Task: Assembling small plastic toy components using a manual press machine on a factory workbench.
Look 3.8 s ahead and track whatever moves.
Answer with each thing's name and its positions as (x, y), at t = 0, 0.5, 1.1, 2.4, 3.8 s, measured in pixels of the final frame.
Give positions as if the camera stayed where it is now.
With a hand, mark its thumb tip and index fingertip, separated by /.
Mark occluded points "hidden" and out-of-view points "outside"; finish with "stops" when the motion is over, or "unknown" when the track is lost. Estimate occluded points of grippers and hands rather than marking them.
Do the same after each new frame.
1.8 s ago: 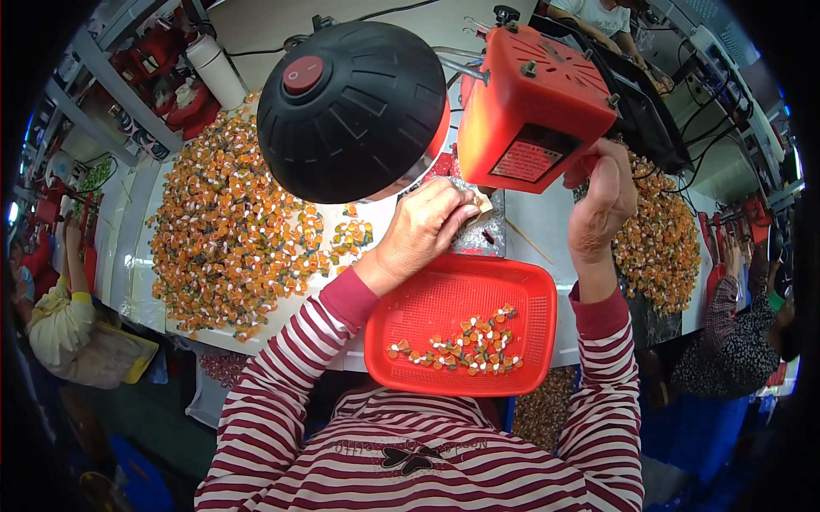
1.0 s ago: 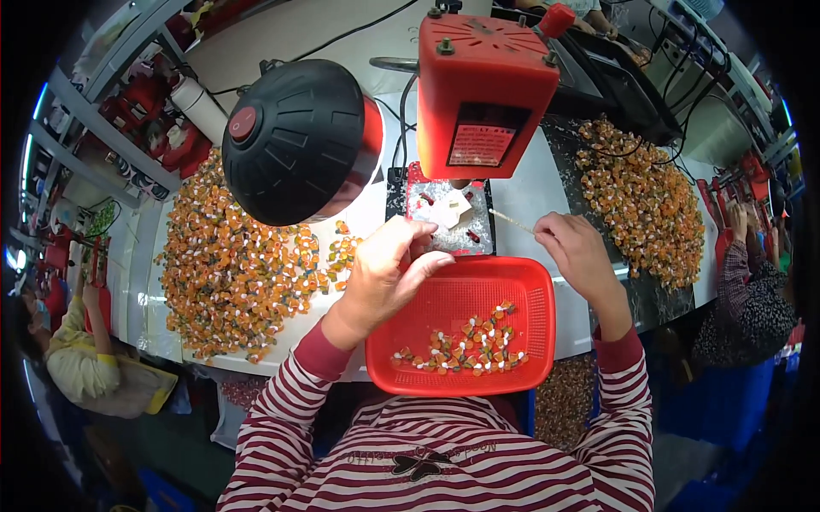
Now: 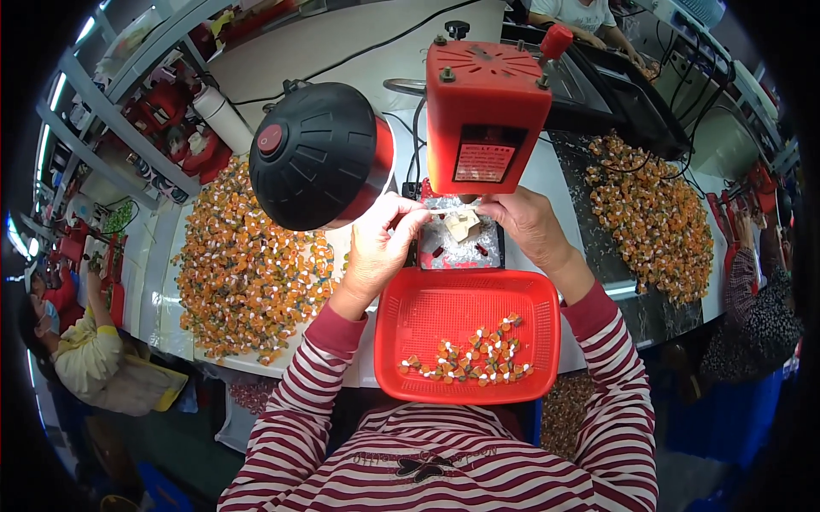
red press lever handle: (556, 41) (556, 41) (556, 41) (540, 152) (548, 140)
thin wooden stick: (455, 209) (483, 237) (503, 237) (472, 265) (472, 265)
left hand: (423, 218)/(425, 216) (325, 235)/(326, 232) (348, 243)/(345, 239) (436, 229)/(428, 220) (432, 234)/(425, 226)
right hand: (482, 214)/(488, 205) (511, 256)/(521, 256) (524, 257)/(531, 261) (523, 135)/(496, 150) (527, 123)/(502, 136)

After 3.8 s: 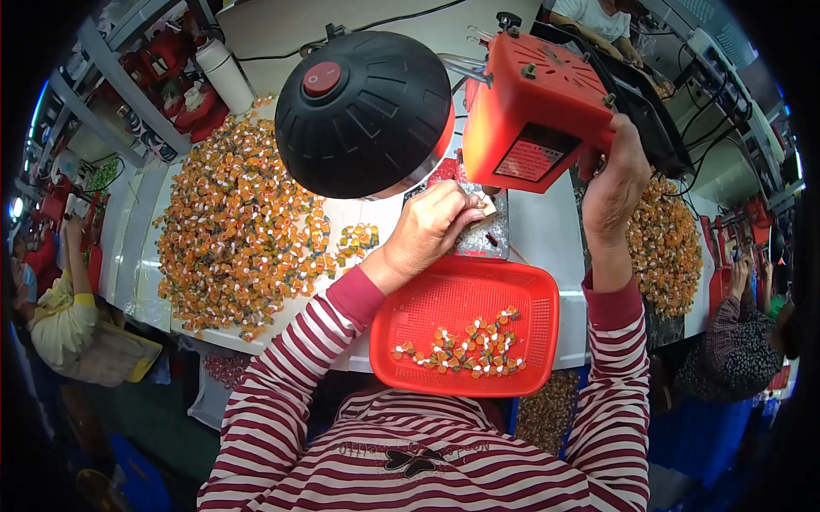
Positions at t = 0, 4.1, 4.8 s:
red press lever handle: (605, 138) (618, 49) (618, 49)
left hand: (476, 214)/(471, 204) (415, 219)/(416, 220) (398, 200)/(407, 195)

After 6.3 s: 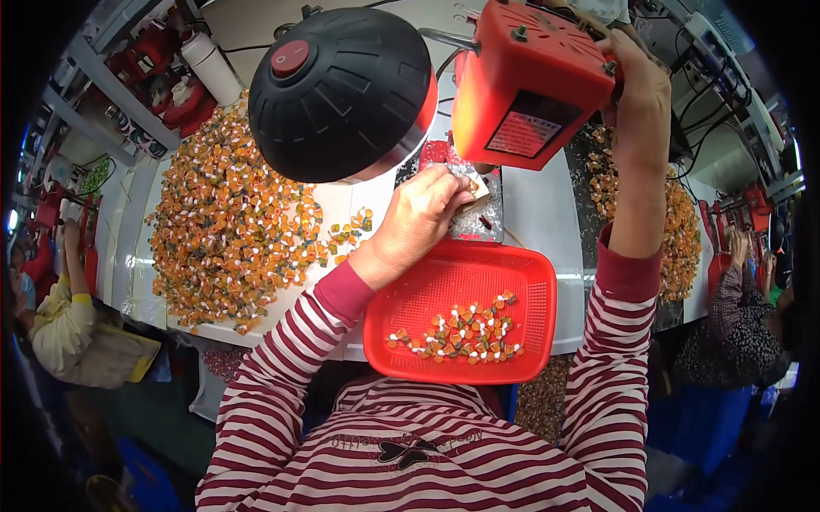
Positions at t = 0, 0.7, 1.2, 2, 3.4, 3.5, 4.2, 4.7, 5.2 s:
red press lever handle: (615, 69) (573, 152) (565, 160) (602, 26) (609, 27) (609, 27) (609, 27) (606, 75) (577, 148)
small orange toy piece: (471, 187) (470, 184) (469, 182) hidden (424, 252) (427, 246) hidden hidden hidden
small orange toy piece: hidden hidden hidden hidden (377, 221) (375, 244) (470, 195) (468, 186) (471, 182)
left hand: (466, 193)/(463, 183) (464, 193)/(461, 182) (462, 193)/(460, 183) (425, 238)/(420, 220) (374, 217)/(389, 211) (369, 216)/(387, 217) (464, 200)/(462, 187) (464, 196)/(458, 185) (468, 193)/(460, 183)
right hand: (630, 38)/(579, 67) (588, 144)/(557, 140) (573, 150)/(550, 147) (642, 38)/(581, 31) (426, 266)/(430, 246) (430, 264)/(436, 238) (585, 150)/(583, 132) (615, 52)/(582, 61) (588, 140)/(561, 137)

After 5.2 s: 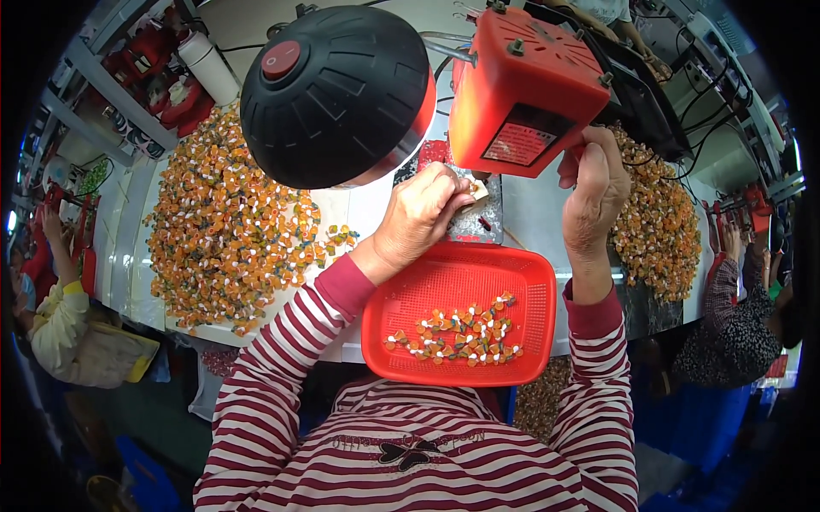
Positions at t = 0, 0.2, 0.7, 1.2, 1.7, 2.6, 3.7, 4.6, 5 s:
red press lever handle: (579, 152) (575, 161) (562, 164) (607, 115) (614, 30) (614, 30) (575, 153) (549, 183) (593, 23)
small orange toy piece: hidden hidden hidden hidden (403, 242) (460, 230) (466, 190) (474, 190) (452, 200)
left hand: (469, 197)/(460, 187) (469, 198)/(461, 189) (463, 195)/(453, 187) (465, 202)/(457, 194) (398, 218)/(418, 191) (456, 246)/(451, 232) (459, 200)/(456, 193) (464, 199)/(460, 191) (445, 214)/(436, 203)
right hand: (591, 145)/(564, 142) (589, 154)/(563, 146) (567, 162)/(549, 155) (620, 92)/(591, 78) (440, 253)/(446, 229) (462, 249)/(477, 235) (591, 143)/(557, 137) (551, 180)/(537, 165) (628, 27)/(573, 27)

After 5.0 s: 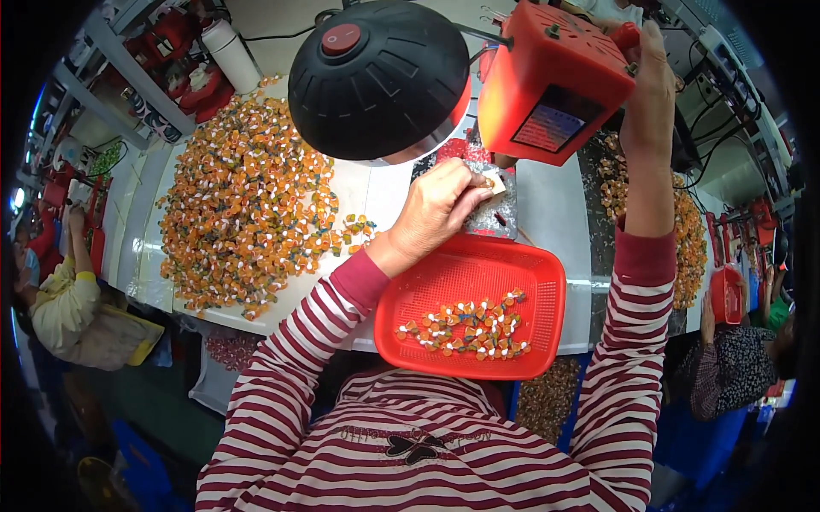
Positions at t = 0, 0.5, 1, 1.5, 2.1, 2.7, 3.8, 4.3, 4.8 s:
red press lever handle: (627, 36) (643, 41) (643, 41) (643, 41) (617, 144) (600, 157) (641, 42) stops
small orange toy piece: hidden hidden (463, 210) (490, 181) (501, 179) (499, 182) hidden (475, 264) (475, 264)
small orange toy piece: hidden hidden hidden hidden hidden hidden hidden (429, 199) (487, 211)
left hand: (481, 196)/(474, 184) (365, 219)/(362, 208) (460, 219)/(466, 203) (491, 188)/(486, 176) (498, 184)/(494, 176) (497, 186)/(489, 179) (410, 218)/(403, 209) (416, 202)/(420, 195) (480, 214)/(481, 198)
right hand: (656, 42)/(608, 38) (588, 193)/(552, 194) (467, 230)/(474, 211) (615, 141)/(589, 136) (632, 138)/(597, 123) (610, 156)/(585, 136) (614, 155)/(580, 147) (473, 218)/(471, 209) (504, 214)/(506, 216)

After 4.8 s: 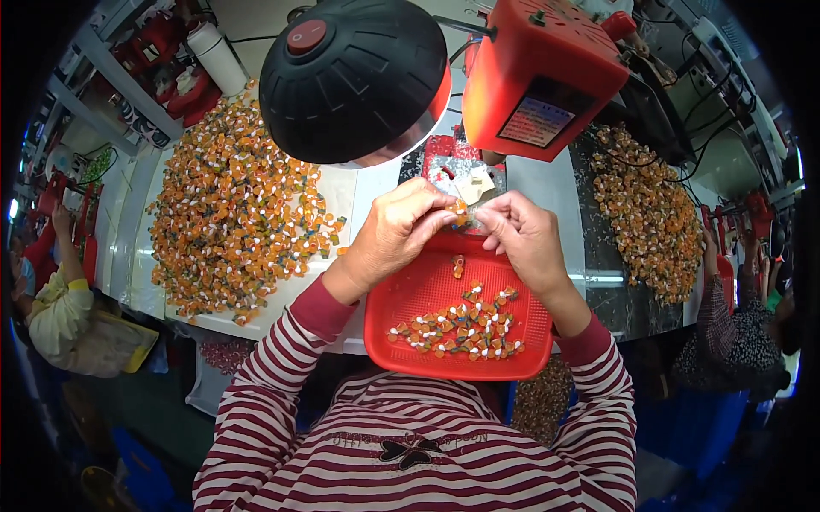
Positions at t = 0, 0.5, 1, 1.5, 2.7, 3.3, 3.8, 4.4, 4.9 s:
red press lever handle: (618, 26) (618, 32) (581, 145) (572, 151) (617, 24) (617, 24) (617, 24) (623, 94) (585, 144)
small orange toy piece: (460, 212) (481, 177) (479, 177) (477, 176) hidden hidden hidden hidden hidden
small orange toy piece: hidden hidden hidden hidden (347, 237) (443, 233) (461, 190) (481, 181) (481, 176)
left hand: (452, 217)/(452, 200) (474, 186)/(473, 174) unknown
right hand: (478, 215)/(481, 216) (630, 10)/(599, 21) (599, 131)/(571, 126) (584, 144)/(562, 135) (507, 199)/(490, 207) (451, 238)/(450, 219) (503, 205)/(511, 190) (640, 61)/(602, 63) (599, 140)/(570, 131)

